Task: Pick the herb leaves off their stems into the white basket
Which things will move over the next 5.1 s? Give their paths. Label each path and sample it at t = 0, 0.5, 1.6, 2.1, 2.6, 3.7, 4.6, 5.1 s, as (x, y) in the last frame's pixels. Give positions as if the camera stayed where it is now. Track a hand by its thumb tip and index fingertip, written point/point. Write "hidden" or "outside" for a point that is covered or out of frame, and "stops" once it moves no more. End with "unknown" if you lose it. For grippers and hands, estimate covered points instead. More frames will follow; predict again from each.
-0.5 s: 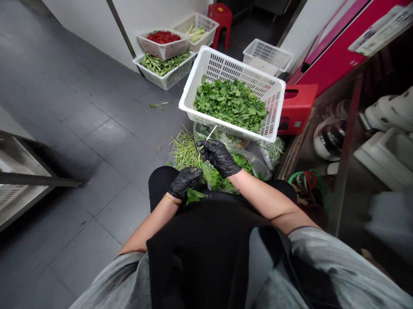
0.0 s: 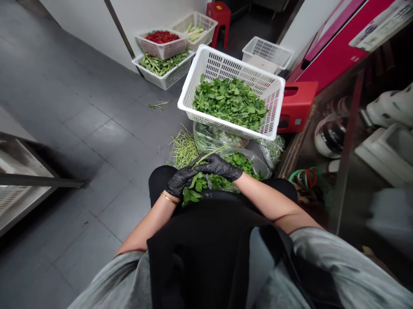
small bunch of leafy herb sprigs: (196, 182) (194, 184) (191, 178) (184, 178) (187, 166) (196, 173) (192, 175) (201, 181)
left hand: (200, 172)/(196, 172) (200, 182)/(194, 179) (186, 161)/(187, 164) (192, 164)/(187, 156) unknown
right hand: (195, 170)/(194, 169) (209, 175)/(210, 172) (196, 169)/(198, 170) (204, 147)/(204, 151) (190, 152)/(191, 152) (199, 170)/(196, 165) (207, 159)/(206, 162) (195, 171)/(198, 172)

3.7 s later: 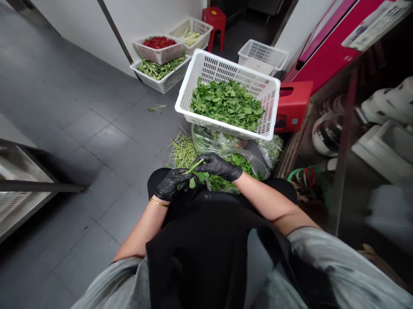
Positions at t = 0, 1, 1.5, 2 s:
small bunch of leafy herb sprigs: (194, 174) (190, 177) (198, 182) (196, 148)
left hand: (191, 175)/(186, 180) (190, 172)/(188, 181) (195, 168)/(192, 166) (183, 149)/(182, 149)
right hand: (196, 171)/(194, 167) (204, 161)/(203, 163) (192, 173)/(196, 173) (202, 134)/(202, 140)

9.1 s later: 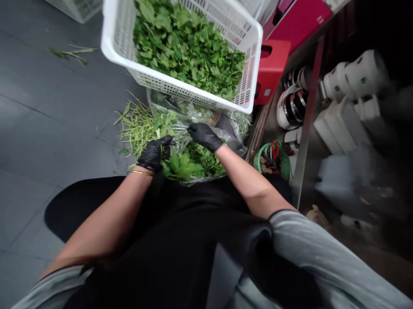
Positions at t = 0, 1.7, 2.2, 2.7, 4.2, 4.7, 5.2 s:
large bunch of leafy herb sprigs: (174, 158) (199, 205) (193, 207) (187, 212) (179, 180) (154, 186) (186, 198)
right hand: (185, 135)/(187, 140) (210, 184)/(193, 176) (212, 161)/(190, 154) (196, 189)/(188, 177) (201, 114)/(199, 124) (219, 96)/(211, 97) (164, 185)/(168, 178)

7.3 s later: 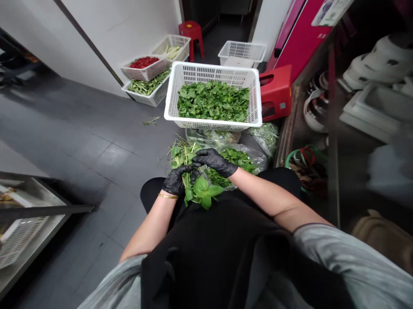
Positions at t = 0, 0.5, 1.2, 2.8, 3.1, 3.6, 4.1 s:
large bunch of leafy herb sprigs: (197, 182) (201, 187) (185, 171) (196, 191) (196, 192) (198, 195) (197, 186)
left hand: (192, 168)/(194, 166) (196, 169)/(196, 166) (162, 159)/(164, 163) (193, 176)/(192, 179) (192, 175)/(192, 180) unknown
right hand: (193, 160)/(195, 160) (199, 165)/(195, 159) (219, 136)/(221, 141) (211, 151)/(210, 141) (222, 135)/(221, 136) (221, 160)/(220, 159) (195, 173)/(199, 172)

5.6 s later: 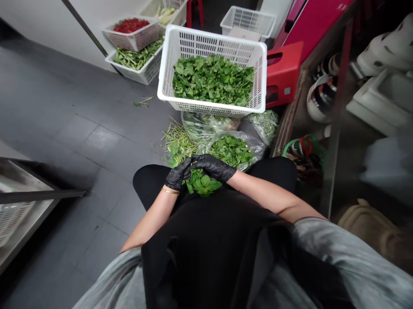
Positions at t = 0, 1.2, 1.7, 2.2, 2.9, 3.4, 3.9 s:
large bunch of leafy herb sprigs: (197, 179) (195, 173) (197, 180) (192, 176) (196, 177) (199, 176) (184, 168)
right hand: (191, 166)/(192, 166) (198, 146)/(196, 146) (195, 160)/(193, 157) (203, 147)/(205, 148) (203, 142)/(200, 142) (195, 153)/(196, 157) (190, 171)/(194, 173)

